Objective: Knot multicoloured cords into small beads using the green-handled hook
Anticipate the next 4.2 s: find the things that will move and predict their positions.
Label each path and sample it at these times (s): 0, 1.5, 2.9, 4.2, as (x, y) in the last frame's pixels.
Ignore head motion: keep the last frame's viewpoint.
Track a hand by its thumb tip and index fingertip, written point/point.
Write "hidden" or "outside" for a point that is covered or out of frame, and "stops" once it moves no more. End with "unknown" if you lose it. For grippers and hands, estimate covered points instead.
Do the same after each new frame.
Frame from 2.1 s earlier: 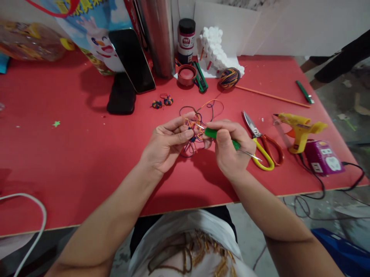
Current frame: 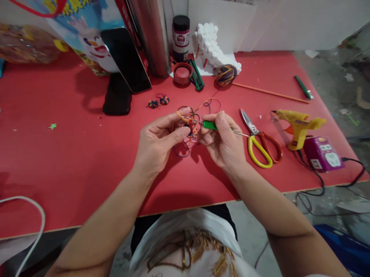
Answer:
green-handled crochet hook: (215, 127) (223, 137) (223, 146) (216, 152)
multicoloured cord with partly knotted bead: (190, 129) (195, 153) (189, 144) (185, 133)
left hand: (194, 129)/(188, 111) (199, 161)/(207, 134) (193, 145)/(194, 129) (184, 131)/(183, 106)
right hand: (219, 110)/(204, 119) (212, 127)/(209, 139) (202, 140)/(203, 150) (196, 141)/(192, 141)

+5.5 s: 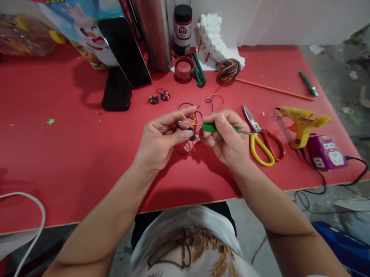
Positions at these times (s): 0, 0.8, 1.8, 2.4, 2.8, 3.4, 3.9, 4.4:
green-handled crochet hook: (218, 129) (212, 134) (211, 128) (215, 125) (216, 122) (214, 128) (213, 121) (211, 133)
multicoloured cord with partly knotted bead: (193, 132) (189, 132) (190, 130) (193, 127) (193, 124) (191, 129) (193, 125) (190, 133)
left hand: (197, 134)/(194, 109) (195, 128)/(186, 102) (190, 130)/(186, 99) (195, 129)/(185, 97) (196, 129)/(188, 101) (195, 125)/(186, 98) (194, 125)/(184, 100) (195, 127)/(184, 95)
right hand: (217, 115)/(206, 121) (204, 133)/(199, 127) (203, 123)/(200, 122) (214, 115)/(207, 118) (213, 111)/(207, 116) (209, 122)/(203, 122) (211, 111)/(206, 115) (205, 129)/(199, 127)

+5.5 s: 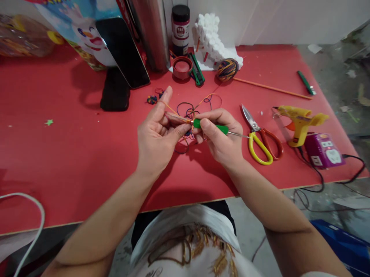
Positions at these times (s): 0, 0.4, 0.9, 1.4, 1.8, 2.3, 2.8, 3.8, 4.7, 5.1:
green-handled crochet hook: (210, 127) (205, 135) (207, 136) (210, 137) (216, 134) (228, 131) (225, 129) (209, 125) (206, 132) (206, 139)
multicoloured cord with partly knotted bead: (189, 128) (189, 129) (187, 131) (188, 133) (183, 132) (181, 136) (185, 144) (190, 128) (184, 136) (183, 144)
left hand: (196, 123)/(177, 89) (195, 123)/(172, 91) (197, 126)/(177, 84) (195, 131)/(183, 96) (188, 130)/(179, 96) (189, 135)/(184, 99) (196, 142)/(197, 107) (194, 125)/(183, 96) (192, 132)/(189, 108) (196, 143)/(195, 117)
right hand: (200, 122)/(198, 118) (193, 130)/(192, 121) (195, 132)/(192, 125) (197, 135)/(193, 125) (205, 129)/(199, 123) (217, 125)/(210, 125) (221, 121)/(214, 128) (206, 115)/(198, 118) (197, 127)/(190, 120) (189, 138)/(186, 130)

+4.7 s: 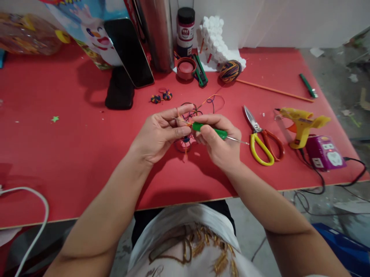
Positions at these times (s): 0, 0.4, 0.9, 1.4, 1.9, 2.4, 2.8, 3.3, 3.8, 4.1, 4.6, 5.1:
green-handled crochet hook: (209, 131) (210, 137) (218, 131) (217, 129) (228, 130) (228, 130) (212, 140) (204, 147) (223, 140) (235, 131) (229, 133) (219, 124)
multicoloured cord with partly knotted bead: (187, 135) (187, 142) (192, 132) (192, 135) (189, 140) (188, 135) (187, 130) (189, 124) (187, 124) (190, 129) (201, 137) (195, 128)
left hand: (196, 131)/(193, 108) (199, 141)/(199, 116) (200, 140)/(198, 106) (197, 139)/(200, 109) (193, 144)/(204, 115) (189, 138)/(199, 113) (191, 131)/(190, 109) (195, 125)/(190, 98) (188, 125)/(192, 100) (191, 132)/(195, 109) (209, 135)/(202, 108) (198, 124)/(193, 109)
right hand: (201, 126)/(194, 120) (193, 136)/(190, 129) (201, 126)/(196, 126) (207, 125)/(202, 130) (212, 127)/(210, 130) (208, 128)/(208, 133) (194, 137)/(190, 133) (189, 136)/(189, 128) (201, 133)/(199, 134) (211, 125)/(212, 131) (218, 125)/(210, 131) (211, 113)/(204, 119)

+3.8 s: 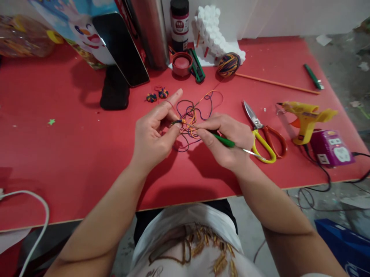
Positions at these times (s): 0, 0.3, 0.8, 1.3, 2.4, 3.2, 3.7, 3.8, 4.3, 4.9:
green-handled crochet hook: (220, 138) (232, 129) (225, 132) (214, 122) (213, 119) (212, 124) (210, 123) (210, 122) (217, 122) (215, 122)
multicoloured cord with partly knotted bead: (182, 123) (185, 128) (196, 136) (190, 126) (189, 123) (189, 126) (188, 125) (189, 125) stops
left hand: (183, 124)/(186, 97) (187, 131)/(189, 107) (204, 134)/(196, 105) (193, 123)/(187, 106) (191, 121)/(181, 107) (193, 125)/(183, 100) (195, 126)/(185, 97) (195, 127)/(185, 97) (197, 136)/(190, 106) (196, 124)/(186, 113)
right hand: (196, 132)/(194, 133) (206, 124)/(208, 129) (212, 123)/(205, 129) (206, 110)/(200, 117) (210, 106)/(197, 112) (210, 114)/(196, 113) (208, 112)/(191, 116) (208, 111)/(193, 116) (214, 108)/(200, 114) (213, 107)/(198, 112)

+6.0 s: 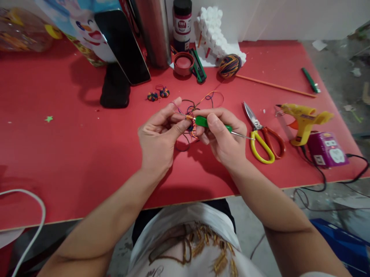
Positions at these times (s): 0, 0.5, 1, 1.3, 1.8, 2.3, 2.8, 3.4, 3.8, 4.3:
green-handled crochet hook: (213, 125) (212, 124) (208, 132) (212, 128) (217, 127) (226, 126) (231, 123) (221, 121) (214, 119) (213, 126)
multicoloured cord with partly knotted bead: (190, 124) (190, 124) (190, 123) (188, 124) (183, 122) (179, 125) (179, 130) (190, 126) (190, 123) (189, 127)
left hand: (193, 119)/(180, 100) (193, 120)/(176, 94) (195, 121)/(185, 102) (190, 121)/(181, 98) (186, 120)/(178, 95) (184, 124)/(181, 99) (187, 128)/(186, 104) (199, 126)/(188, 97) (193, 119)/(179, 92) (194, 121)/(180, 89)
right hand: (209, 114)/(196, 115) (209, 114)/(195, 114) (200, 128)/(191, 116) (209, 121)/(195, 113) (215, 116)/(201, 113) (220, 112)/(206, 115) (225, 108)/(212, 117) (221, 105)/(207, 114) (217, 99)/(201, 110) (212, 114)/(197, 119)

